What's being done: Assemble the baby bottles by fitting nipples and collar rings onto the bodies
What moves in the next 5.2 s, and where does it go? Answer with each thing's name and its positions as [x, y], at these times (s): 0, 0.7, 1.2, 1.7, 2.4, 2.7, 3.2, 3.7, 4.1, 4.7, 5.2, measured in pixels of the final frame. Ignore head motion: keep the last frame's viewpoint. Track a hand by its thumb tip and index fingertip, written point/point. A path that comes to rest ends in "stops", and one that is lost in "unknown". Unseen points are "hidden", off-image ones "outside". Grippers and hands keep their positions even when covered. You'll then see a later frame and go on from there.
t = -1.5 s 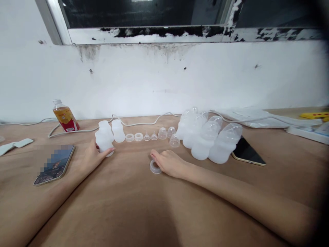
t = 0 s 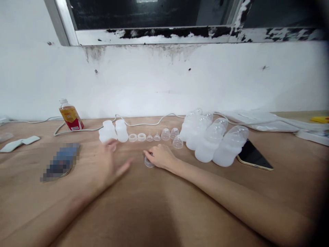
translucent collar ring: [149, 162] [141, 149] [143, 146] [144, 145] stops
clear silicone nipple: [148, 156] [157, 139] [153, 146] [152, 143] stops
right hand: [145, 151]/[151, 157] [153, 142]/[154, 137] [153, 148]/[151, 139] [154, 145]/[150, 141] [155, 147]/[152, 146] [155, 146]/[153, 146] [156, 146]/[153, 146] [156, 147]/[150, 146] [156, 147]/[150, 146] [157, 145]/[154, 142] [154, 145]/[155, 142]

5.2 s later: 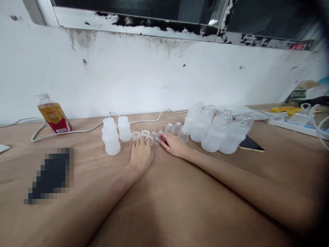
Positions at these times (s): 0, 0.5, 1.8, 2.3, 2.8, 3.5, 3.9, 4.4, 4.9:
frosted baby bottle body: [212, 139] [212, 139] [212, 139] [212, 139] [207, 156] [133, 166] [122, 151] [125, 151] [127, 153]
clear dome bottle cap: [223, 119] [223, 119] [223, 119] [223, 119] [219, 135] [169, 159] [176, 139] [174, 137] [177, 136]
translucent collar ring: [220, 127] [220, 127] [220, 127] [220, 127] [213, 141] [158, 160] [132, 150] [135, 151] [137, 152]
clear silicone nipple: hidden hidden hidden hidden hidden [173, 158] [145, 147] [147, 148] [151, 150]
left hand: [150, 148]/[150, 141] [150, 148]/[150, 141] [149, 149]/[151, 139] [160, 168]/[162, 163] [197, 189]/[181, 145] [171, 168]/[165, 158] [153, 153]/[140, 144] [151, 154]/[141, 143] [154, 156]/[145, 143]

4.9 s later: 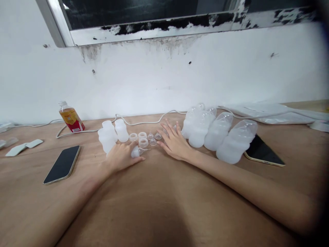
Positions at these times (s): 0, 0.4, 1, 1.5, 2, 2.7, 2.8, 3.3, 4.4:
frosted baby bottle body: [126, 152] [141, 158] [142, 159] [142, 166] [141, 158] [142, 158] [141, 156] [130, 143] [122, 138]
translucent collar ring: [136, 152] [150, 157] [151, 158] [150, 166] [150, 157] [153, 157] [155, 152] [155, 156] [156, 157]
clear silicone nipple: [142, 151] [156, 156] [157, 158] [156, 158] [155, 157] [159, 156] [160, 152] [161, 156] [160, 153]
left hand: [144, 157]/[139, 144] [151, 166]/[148, 148] [151, 166]/[143, 153] [149, 173]/[144, 160] [148, 165]/[141, 153] [149, 163]/[141, 152] [149, 162]/[141, 149] [139, 143]/[132, 131] [123, 137]/[122, 125]
right hand: [158, 143]/[156, 132] [148, 159]/[151, 161] [154, 165]/[150, 158] [156, 173]/[143, 170] [157, 163]/[149, 155] [161, 158]/[154, 154] [162, 155]/[156, 151] [162, 160]/[158, 153] [163, 155]/[156, 154]

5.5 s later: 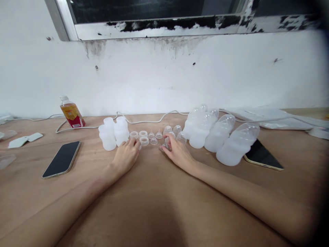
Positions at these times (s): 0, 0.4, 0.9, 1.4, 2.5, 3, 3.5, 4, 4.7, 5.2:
frosted baby bottle body: [198, 136] [198, 136] [198, 136] [198, 136] [196, 150] [129, 162] [131, 150] [132, 150] [133, 150] [147, 161]
clear dome bottle cap: [211, 117] [211, 117] [211, 117] [211, 117] hidden [160, 166] [189, 150] [181, 145] [187, 144] [186, 145]
translucent collar ring: hidden hidden hidden hidden hidden [153, 166] [141, 150] [141, 150] [142, 150] [155, 158]
clear silicone nipple: hidden hidden hidden hidden hidden hidden [148, 147] [148, 147] [149, 148] [162, 157]
left hand: [138, 149]/[138, 147] [136, 146]/[138, 146] [143, 150]/[147, 145] [143, 151]/[146, 147] [157, 153]/[157, 146] [157, 174]/[155, 162] [153, 158]/[145, 146] [151, 156]/[145, 145] [152, 158]/[146, 145] [155, 169]/[150, 153]
right hand: [163, 147]/[163, 138] [163, 147]/[160, 146] [164, 147]/[160, 144] [163, 148]/[159, 143] [192, 139]/[198, 134] [156, 165]/[157, 164] [186, 159]/[184, 147] [187, 151]/[186, 139] [188, 149]/[186, 137] [152, 162]/[154, 154]

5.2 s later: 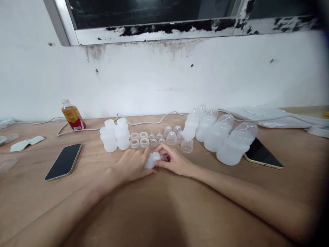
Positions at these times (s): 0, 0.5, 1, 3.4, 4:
frosted baby bottle body: [149, 162] [146, 171] [147, 160] [105, 148] [105, 148]
translucent collar ring: [157, 158] [156, 170] [155, 158] [157, 162] [152, 159]
clear silicone nipple: [163, 158] [163, 158] [162, 158] [159, 159] [154, 156]
left hand: [156, 170]/[151, 154] [151, 187]/[150, 171] [158, 172]/[153, 157] [135, 171]/[130, 156] [161, 165]/[156, 153]
right hand: [154, 163]/[155, 155] [158, 180]/[158, 184] [158, 171]/[153, 157] [150, 162]/[162, 163] [152, 152]/[158, 159]

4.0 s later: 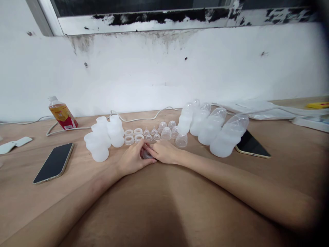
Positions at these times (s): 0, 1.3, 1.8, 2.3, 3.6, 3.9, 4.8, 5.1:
translucent collar ring: [147, 155] [144, 152] [141, 148] stops
clear silicone nipple: [148, 152] [154, 144] [152, 143] stops
frosted baby bottle with collar and nipple: [185, 122] [185, 122] [185, 122] [185, 122] [172, 100] [146, 140] [123, 169] [114, 166]
clear dome bottle cap: [189, 108] [189, 108] [189, 108] [189, 108] [184, 91] [154, 127] [162, 150] [170, 148]
left hand: [156, 161]/[150, 149] [146, 156]/[144, 151] [142, 151]/[143, 148] [141, 150]/[143, 146] [142, 144]/[140, 130] [151, 142]/[148, 133] [131, 177]/[132, 167] [125, 170]/[130, 161]
right hand: [146, 148]/[152, 155] [150, 145]/[150, 140] [148, 147]/[152, 141] [152, 145]/[152, 141] [174, 99]/[176, 85] [147, 130]/[150, 124] [163, 157]/[156, 146] [169, 153]/[170, 141]

